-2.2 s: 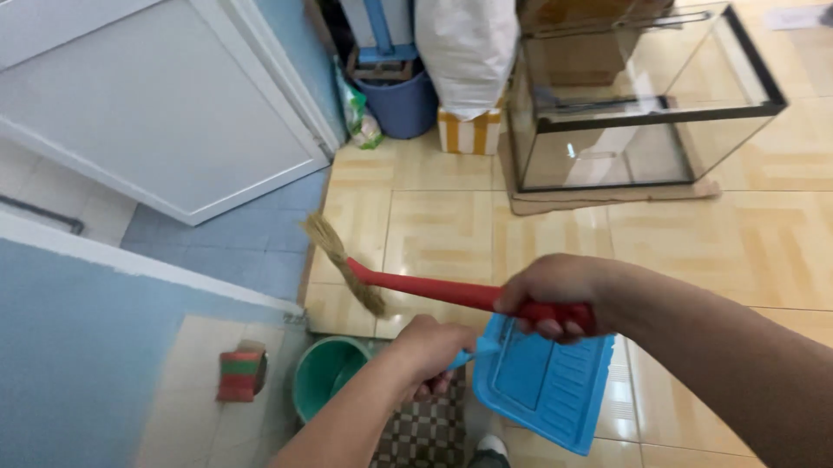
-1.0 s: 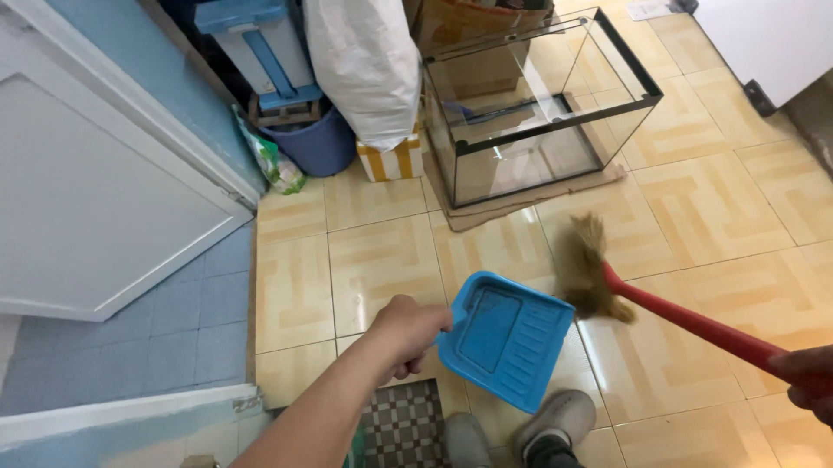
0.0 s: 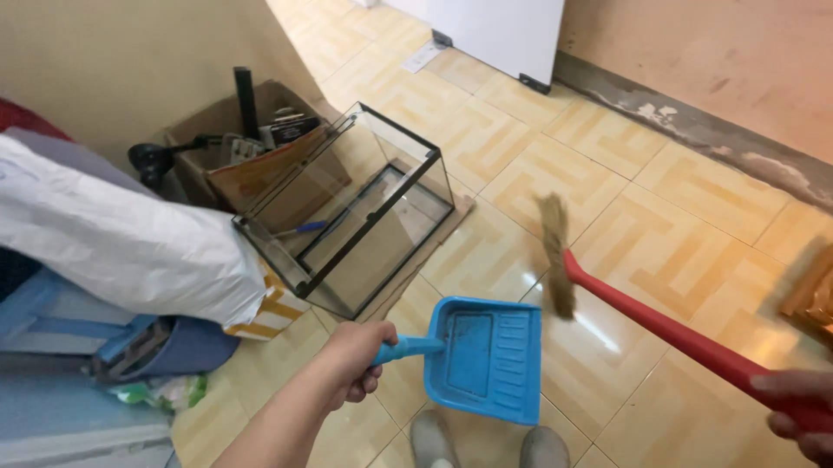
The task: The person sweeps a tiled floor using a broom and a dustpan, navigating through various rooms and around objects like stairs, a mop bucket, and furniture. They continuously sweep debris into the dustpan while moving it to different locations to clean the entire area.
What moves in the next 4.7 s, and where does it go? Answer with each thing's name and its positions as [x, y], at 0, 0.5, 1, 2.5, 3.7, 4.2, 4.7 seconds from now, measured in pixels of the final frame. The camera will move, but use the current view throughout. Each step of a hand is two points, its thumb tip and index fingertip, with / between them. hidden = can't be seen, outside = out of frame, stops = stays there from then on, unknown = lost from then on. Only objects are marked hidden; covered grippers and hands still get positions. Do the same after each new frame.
straw broom with red handle: [618, 300] [583, 246] [670, 408] outside [606, 352] outside outside
blue plastic dustpan: [479, 356] [496, 280] [507, 262] [597, 304] [558, 286] [575, 274] [653, 275]
left hand: [392, 337]/[385, 353] [429, 246]/[420, 258] [465, 216]/[453, 223] [590, 239]/[585, 247] [545, 238]/[534, 246] [563, 223]/[548, 233] [630, 230]/[611, 243]
right hand: [743, 373]/[777, 414] [662, 279]/[662, 293] outside outside outside outside outside

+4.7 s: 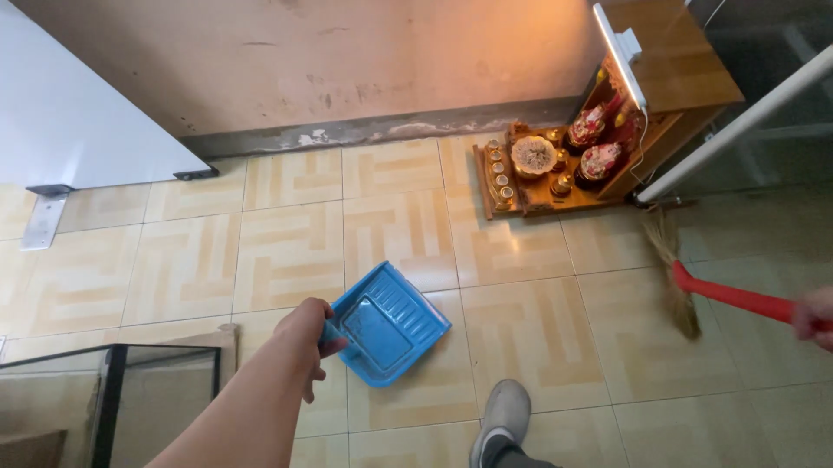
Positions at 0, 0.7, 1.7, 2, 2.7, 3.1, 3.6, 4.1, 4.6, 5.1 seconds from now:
straw broom with red handle: [709, 290] [523, 309] [440, 132] [401, 195] [382, 142] [324, 150] [291, 172] [221, 113] [225, 130] [174, 81]
blue plastic dustpan: [380, 325] [431, 289] [323, 247] [329, 249] [311, 262] [296, 263] [267, 280] [249, 265] [235, 246] [222, 230]
left hand: [331, 311]/[331, 325] [372, 282]/[370, 300] [270, 267]/[273, 285] [273, 273]/[281, 292] [258, 286]/[267, 310] [248, 298]/[257, 315] [211, 311]/[221, 332] [195, 291]/[207, 309] [176, 283]/[195, 293] [181, 276]/[201, 286]
right hand: [779, 317]/[788, 316] [711, 404]/[699, 397] [518, 140]/[527, 139] [497, 192]/[502, 193] [441, 145]/[449, 146] [431, 93]/[423, 97] [347, 148]/[350, 152] [315, 47]/[307, 49] [268, 92]/[278, 98] [250, 21]/[248, 32]

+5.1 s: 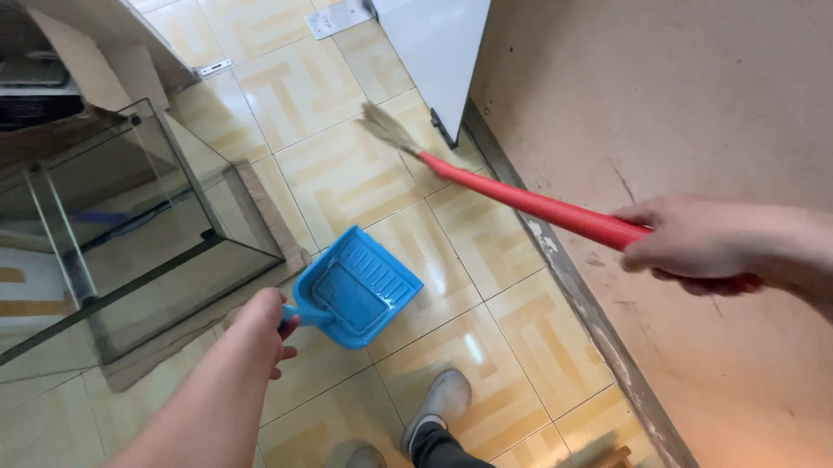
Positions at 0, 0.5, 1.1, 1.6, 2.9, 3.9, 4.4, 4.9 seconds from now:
straw broom with red handle: [488, 187] [429, 291] [373, 317] [344, 298] outside outside outside outside
blue plastic dustpan: [354, 289] [344, 309] [297, 368] [235, 426] outside outside outside outside
left hand: [279, 298]/[282, 313] [294, 317]/[299, 329] [241, 390]/[265, 401] outside outside outside outside outside
right hand: [624, 272]/[610, 244] [594, 348]/[568, 314] [455, 342]/[459, 329] [473, 347]/[470, 302] outside/[187, 460] outside outside outside

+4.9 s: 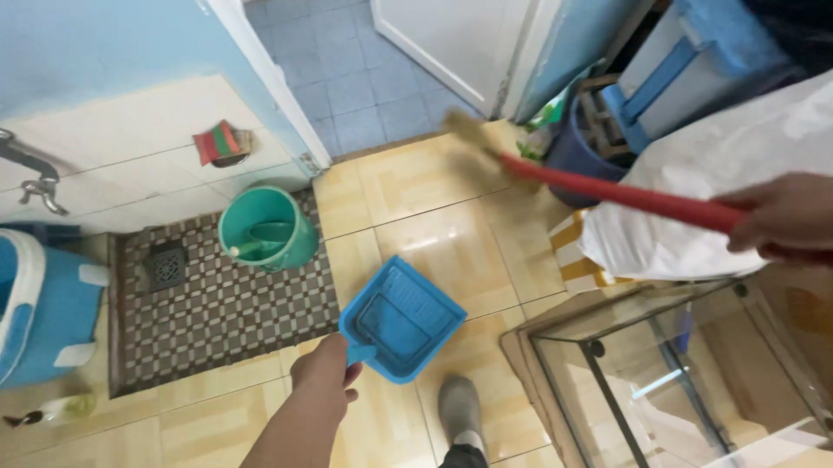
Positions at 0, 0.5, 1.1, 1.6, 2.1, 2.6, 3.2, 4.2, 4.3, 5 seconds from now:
straw broom with red handle: [573, 183] [505, 258] [520, 224] [515, 233] [530, 154] [454, 223] [430, 266] [449, 386] [446, 415] [438, 302]
blue plastic dustpan: [398, 320] [390, 298] [379, 326] [368, 382] [363, 339] [349, 335] [333, 387] outside outside outside
left hand: [343, 340]/[345, 351] [340, 319]/[343, 334] [322, 366]/[329, 378] [308, 415]/[315, 424] [300, 391]/[311, 398] [293, 393]/[303, 402] [276, 464]/outside outside outside outside
right hand: [728, 254]/[706, 220] [632, 299]/[623, 281] [598, 267]/[609, 266] [698, 267]/[674, 239] [582, 170]/[588, 168] [603, 231]/[586, 216] [535, 243]/[522, 243] [546, 377]/[537, 356] [547, 391]/[538, 368] [535, 303]/[556, 298]

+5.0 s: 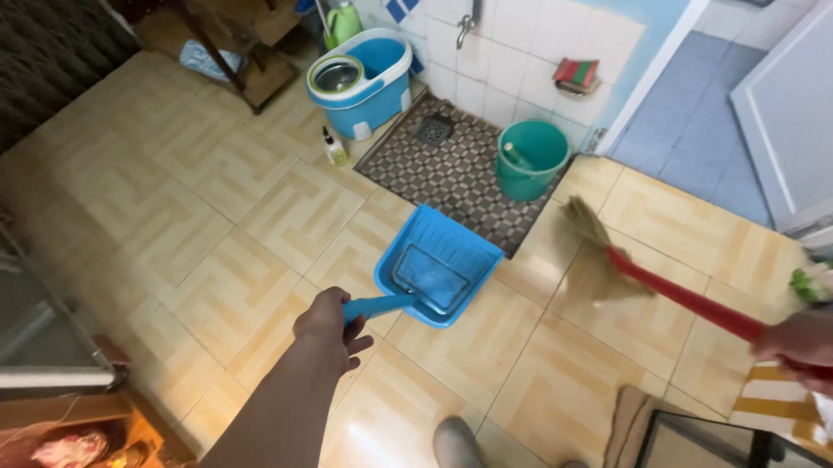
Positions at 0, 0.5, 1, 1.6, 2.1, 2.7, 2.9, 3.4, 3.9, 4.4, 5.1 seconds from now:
straw broom with red handle: [657, 283] [494, 331] [602, 280] [448, 309] [567, 278] [382, 263] [401, 225] [354, 229] [330, 247] [359, 257] [270, 195]
blue plastic dustpan: [436, 268] [349, 293] [331, 283] [288, 300] [281, 298] [249, 307] [233, 310] [206, 295] [156, 297] [166, 320] [162, 303]
left hand: [344, 295]/[352, 309] [286, 316]/[291, 330] [250, 322]/[264, 334] [216, 350]/[231, 359] [206, 350]/[220, 361] [176, 374]/[192, 380] [163, 382]/[181, 388] [148, 390]/[168, 395] [115, 410]/[143, 405] [135, 435]/[165, 430] [117, 405]/[140, 404]
right hand: [757, 354]/[792, 363] [601, 373]/[617, 381] [771, 384]/[779, 386] [503, 338]/[518, 331] [720, 326]/[731, 326] [442, 270]/[453, 265] [488, 240]/[499, 236] [400, 215]/[406, 204] [431, 192]/[436, 192] [393, 174]/[389, 178] [331, 140]/[331, 136]

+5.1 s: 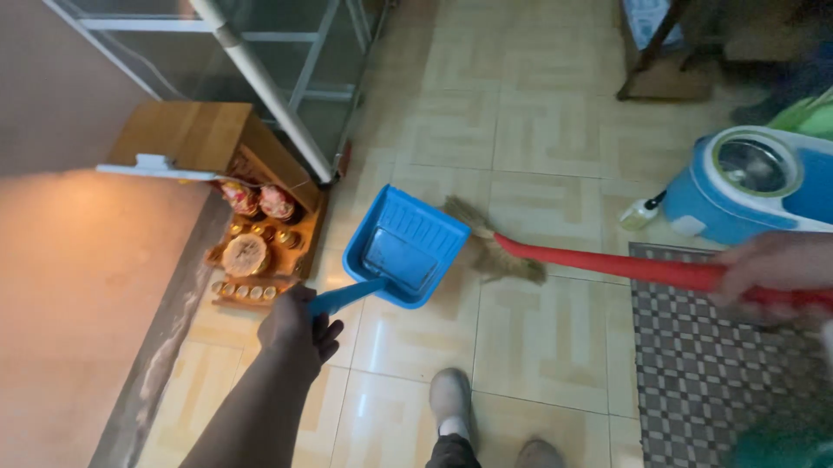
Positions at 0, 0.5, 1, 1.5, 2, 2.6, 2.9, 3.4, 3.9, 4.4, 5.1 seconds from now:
straw broom with red handle: [566, 257] [530, 255] [495, 254] [567, 159] [443, 226] [452, 130] [401, 175] [447, 189] [648, 113] [602, 177] [786, 37]
blue plastic dustpan: [404, 248] [407, 237] [419, 232] [408, 234] [375, 248] [364, 261] [342, 278] [345, 268] [437, 213] [505, 218] [540, 113]
left hand: [309, 291]/[319, 304] [354, 218]/[354, 230] [376, 200]/[380, 214] [345, 233]/[346, 249] [304, 239]/[318, 256] [293, 278]/[303, 292] [273, 296]/[294, 302] [283, 283]/[296, 295] [372, 219]/[374, 230] [447, 201]/[451, 210] [481, 84]/[483, 97]

